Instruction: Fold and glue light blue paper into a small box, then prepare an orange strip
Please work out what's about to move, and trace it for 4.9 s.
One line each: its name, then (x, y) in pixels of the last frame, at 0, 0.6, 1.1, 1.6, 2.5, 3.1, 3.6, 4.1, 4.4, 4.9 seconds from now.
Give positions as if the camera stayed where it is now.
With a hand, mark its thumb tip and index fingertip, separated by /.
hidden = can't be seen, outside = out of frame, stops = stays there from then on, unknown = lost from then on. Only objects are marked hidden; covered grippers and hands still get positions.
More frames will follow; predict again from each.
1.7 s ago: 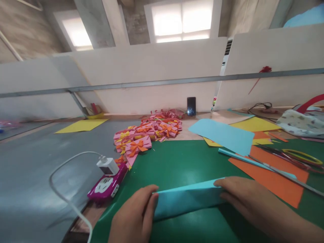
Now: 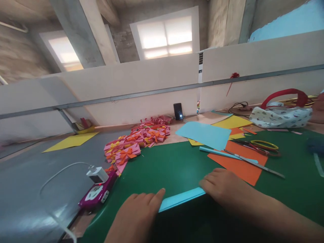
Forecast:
creased light blue paper sheet: (181, 199) (189, 200) (191, 148) (173, 140) (174, 149) (177, 141) (188, 150) (188, 151) (190, 159) (190, 151)
left hand: (147, 211)/(166, 195) (180, 202)/(185, 185) (143, 174)/(145, 169) (175, 135)/(172, 126) (144, 133)/(148, 132) (169, 130)/(180, 133) (188, 141)/(191, 143) (183, 147)/(184, 144) (180, 139)/(189, 142) (181, 147)/(180, 140)
right hand: (208, 187)/(207, 194) (200, 190)/(196, 193) (239, 152)/(220, 146) (184, 144)/(183, 148) (186, 158)/(195, 160) (184, 155)/(188, 164) (183, 153)/(185, 139) (194, 150)/(188, 141) (191, 151)/(183, 146) (194, 140)/(194, 139)

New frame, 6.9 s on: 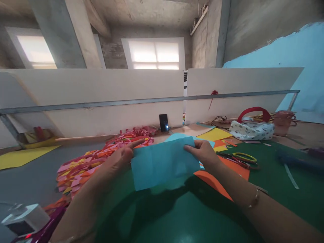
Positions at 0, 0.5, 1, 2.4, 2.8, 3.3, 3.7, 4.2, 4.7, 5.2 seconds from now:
creased light blue paper sheet: (165, 163) (169, 163) (170, 163) (171, 163) (164, 182) (157, 197) (156, 197) (159, 197) (160, 196) (164, 195)
left hand: (135, 144)/(146, 142) (146, 154)/(142, 153) (145, 157)/(143, 153) (143, 155)/(143, 153) (135, 171)/(135, 169) (124, 193)/(128, 191) (124, 195)/(131, 191) (141, 192)/(145, 192) (155, 183)/(153, 178) (164, 194)/(151, 191)
right hand: (183, 146)/(183, 149) (186, 142)/(185, 145) (186, 141)/(191, 147) (191, 140)/(191, 143) (182, 156)/(182, 160) (177, 169)/(178, 174) (177, 171)/(171, 170) (175, 171)/(174, 176) stops

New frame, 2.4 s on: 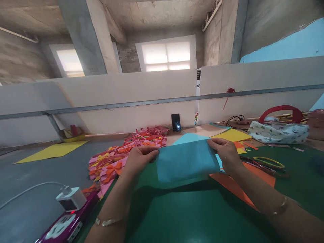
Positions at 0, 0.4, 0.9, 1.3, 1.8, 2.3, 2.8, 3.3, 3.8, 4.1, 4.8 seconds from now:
creased light blue paper sheet: (186, 162) (179, 180) (173, 194) (172, 194) (175, 194) (175, 194) (179, 193) (179, 194) (179, 196) (179, 195) (176, 196)
left hand: (160, 153)/(159, 151) (153, 167)/(153, 165) (142, 187)/(146, 185) (142, 188)/(148, 185) (158, 187)/(161, 188) (171, 180)/(168, 175) (180, 191)/(167, 187) (182, 219)/(175, 179) (180, 194)/(178, 183) (183, 226)/(178, 182) (184, 234)/(177, 180)
right hand: (207, 140)/(206, 144) (197, 156)/(197, 160) (192, 169)/(192, 174) (191, 171)/(185, 169) (190, 170)/(188, 175) (191, 174)/(190, 177) (190, 173)/(189, 177) (190, 172)/(188, 176) (189, 172)/(188, 176) (190, 172)/(185, 173) (205, 206)/(189, 225)

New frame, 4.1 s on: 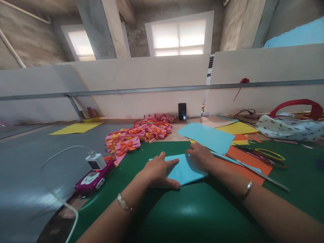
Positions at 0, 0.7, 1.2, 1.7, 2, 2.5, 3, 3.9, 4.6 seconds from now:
creased light blue paper sheet: (179, 171) (176, 170) (177, 170) (177, 169) (177, 170) (174, 171) (175, 171) (179, 140) (177, 152)
left hand: (180, 191)/(179, 161) (180, 195)/(178, 159) (180, 197)/(178, 160) (179, 195)/(178, 160) (184, 186)/(178, 160) (150, 194)/(149, 160) (166, 178)/(167, 156) (163, 138)/(162, 137) (159, 155)/(167, 155)
right hand: (190, 154)/(186, 156) (200, 180)/(185, 191) (208, 184)/(201, 180) (197, 191)/(182, 185) (194, 191)/(180, 185) (200, 192)/(180, 184) (197, 181)/(180, 178) (200, 130)/(199, 132) (196, 155)/(187, 154)

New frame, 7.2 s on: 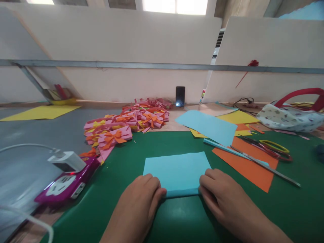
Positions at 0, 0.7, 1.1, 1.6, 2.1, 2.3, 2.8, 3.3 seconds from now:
left hand: (163, 187)/(158, 201) (162, 188)/(156, 201) (163, 188)/(156, 199) (163, 189)/(155, 199) (162, 188)/(156, 198) (163, 186)/(158, 197) (168, 191)/(155, 197) (140, 192)/(140, 187)
right hand: (202, 187)/(210, 198) (205, 185)/(208, 190) (221, 183)/(219, 192) (205, 200)/(186, 191) (236, 200)/(214, 188) (206, 204)/(192, 194) (207, 204)/(194, 196) (210, 203)/(193, 197)

